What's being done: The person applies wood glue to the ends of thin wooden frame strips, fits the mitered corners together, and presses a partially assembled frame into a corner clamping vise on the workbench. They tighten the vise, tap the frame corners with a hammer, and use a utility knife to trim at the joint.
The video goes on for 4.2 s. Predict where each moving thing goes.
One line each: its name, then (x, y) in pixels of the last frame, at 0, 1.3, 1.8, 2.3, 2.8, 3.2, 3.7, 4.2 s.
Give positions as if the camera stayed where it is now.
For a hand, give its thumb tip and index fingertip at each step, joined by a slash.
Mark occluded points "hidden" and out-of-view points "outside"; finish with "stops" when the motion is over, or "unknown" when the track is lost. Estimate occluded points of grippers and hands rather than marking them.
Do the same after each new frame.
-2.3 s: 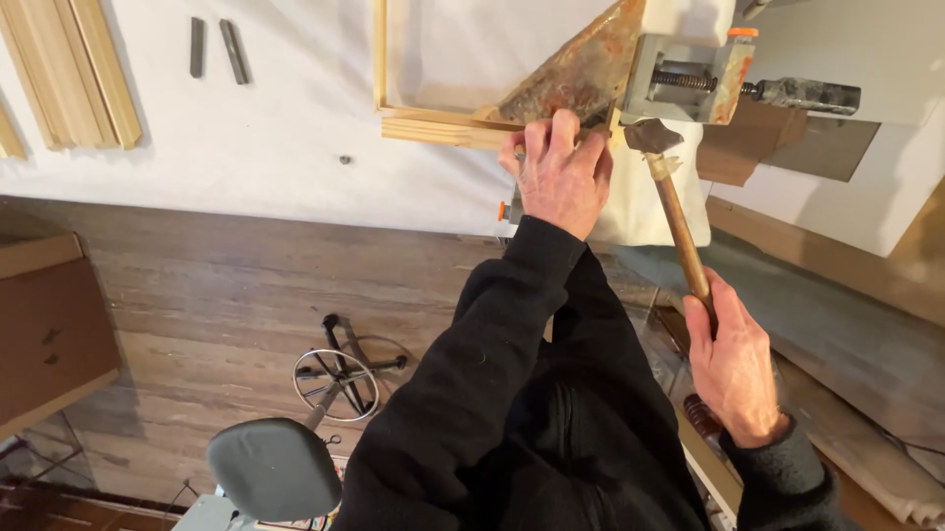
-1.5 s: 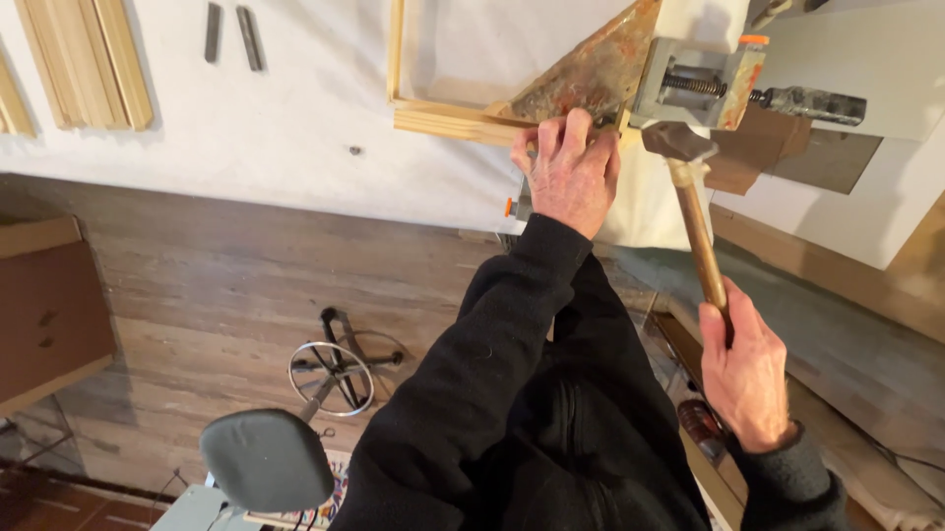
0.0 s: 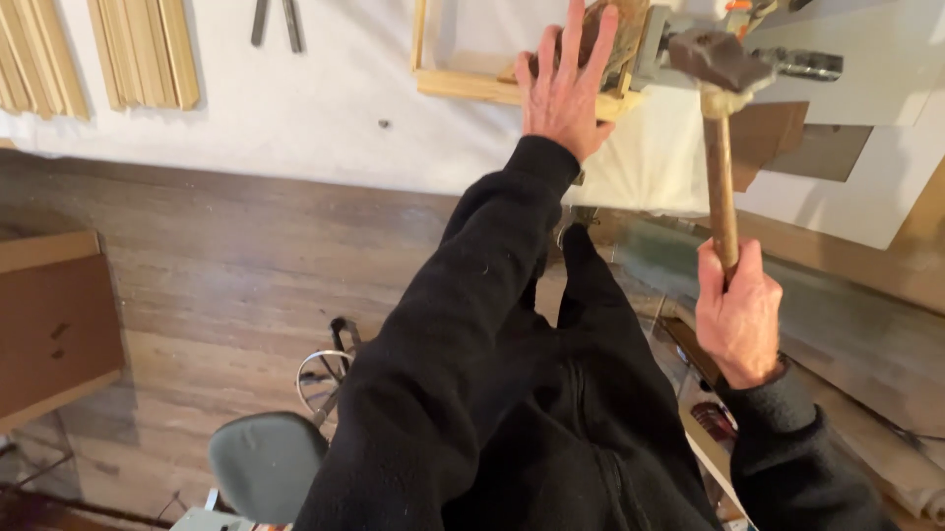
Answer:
wooden-handled hammer: (719, 162) (673, 163) (738, 160) (792, 91) outside outside stops
black vise screw handle: (802, 63) (802, 63) (802, 63) (802, 63) (802, 63) (771, 52) (800, 47) (816, 39)
black vise screw handle: hidden hidden hidden hidden (539, 246) (544, 238) (557, 252) (561, 263)
left hand: (604, 126)/(605, 16) (606, 119)/(606, 10) (603, 117)/(602, 12) (609, 139)/(579, 16) (572, 248)/(539, 242) (563, 227)/(548, 248) (589, 249)/(576, 251) (548, 257)/(570, 259)
right hand: (701, 253)/(710, 253) (693, 239)/(707, 242) (705, 235)/(713, 242) (812, 179)/(811, 181) outside (742, 98)/(777, 96) (782, 54)/(794, 70) (822, 51)/(810, 63)

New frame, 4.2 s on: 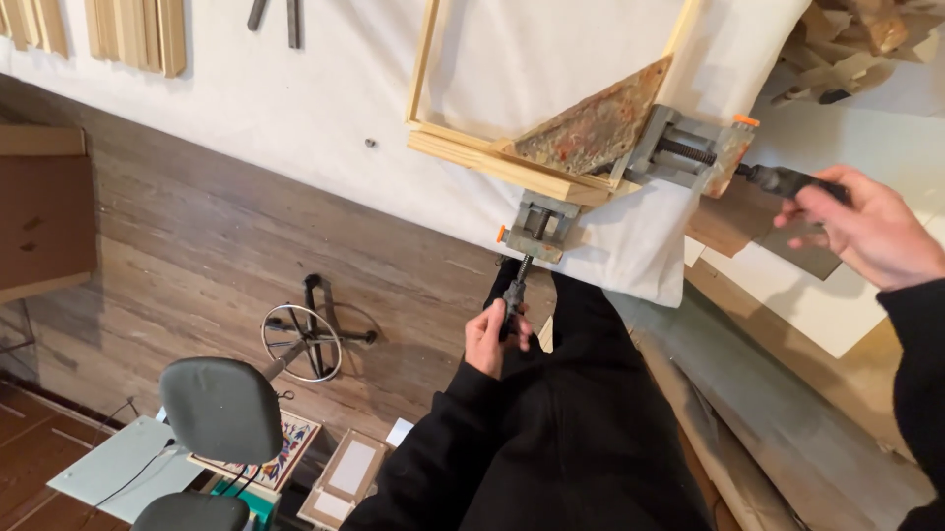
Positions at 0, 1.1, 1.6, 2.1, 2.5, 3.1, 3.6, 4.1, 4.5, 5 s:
rectangular wooden frame: (549, 71) (549, 71) (549, 71) (549, 71) (571, 68) (526, 1) (537, 3) outside outside outside
rusty triangular metal plate: (598, 128) (598, 128) (604, 121) (521, 32) (499, 13) stops
black vise screw handle: (800, 186) (770, 178) (782, 167) stops
black vise screw handle: (511, 310) hidden hidden (481, 269) stops
left hand: (498, 303)/(520, 308) (536, 242)/(477, 196) (582, 177)/(564, 94) (531, 100)/(505, 14) (434, 80)/(408, 46) (351, 13)/outside unknown
right hand: (808, 193)/(796, 198) (825, 178)/(828, 169) (871, 188)/(865, 173) (784, 85)/(801, 67) (702, 3)/outside outside (466, 196)/(479, 171) (367, 95)/(383, 73) (382, 61)/(387, 54) (369, 153)/(361, 131)

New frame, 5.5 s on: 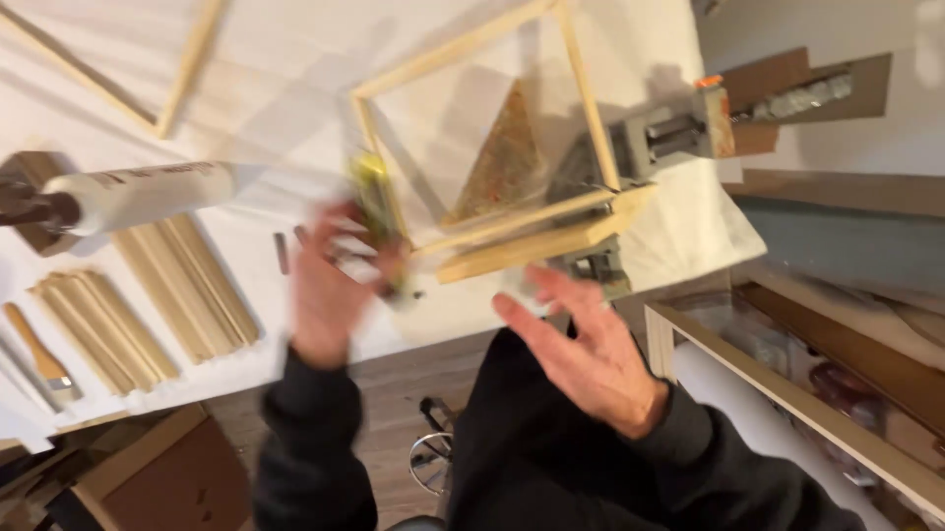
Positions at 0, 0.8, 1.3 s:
yellow and black utility knife: (376, 214) (706, 298) (684, 288)
left hand: (405, 254)/(370, 205) (596, 283)/(605, 238) (586, 278)/(601, 241)
right hand: (535, 329)/(504, 296) (660, 255)/(683, 234) (657, 248)/(666, 230)

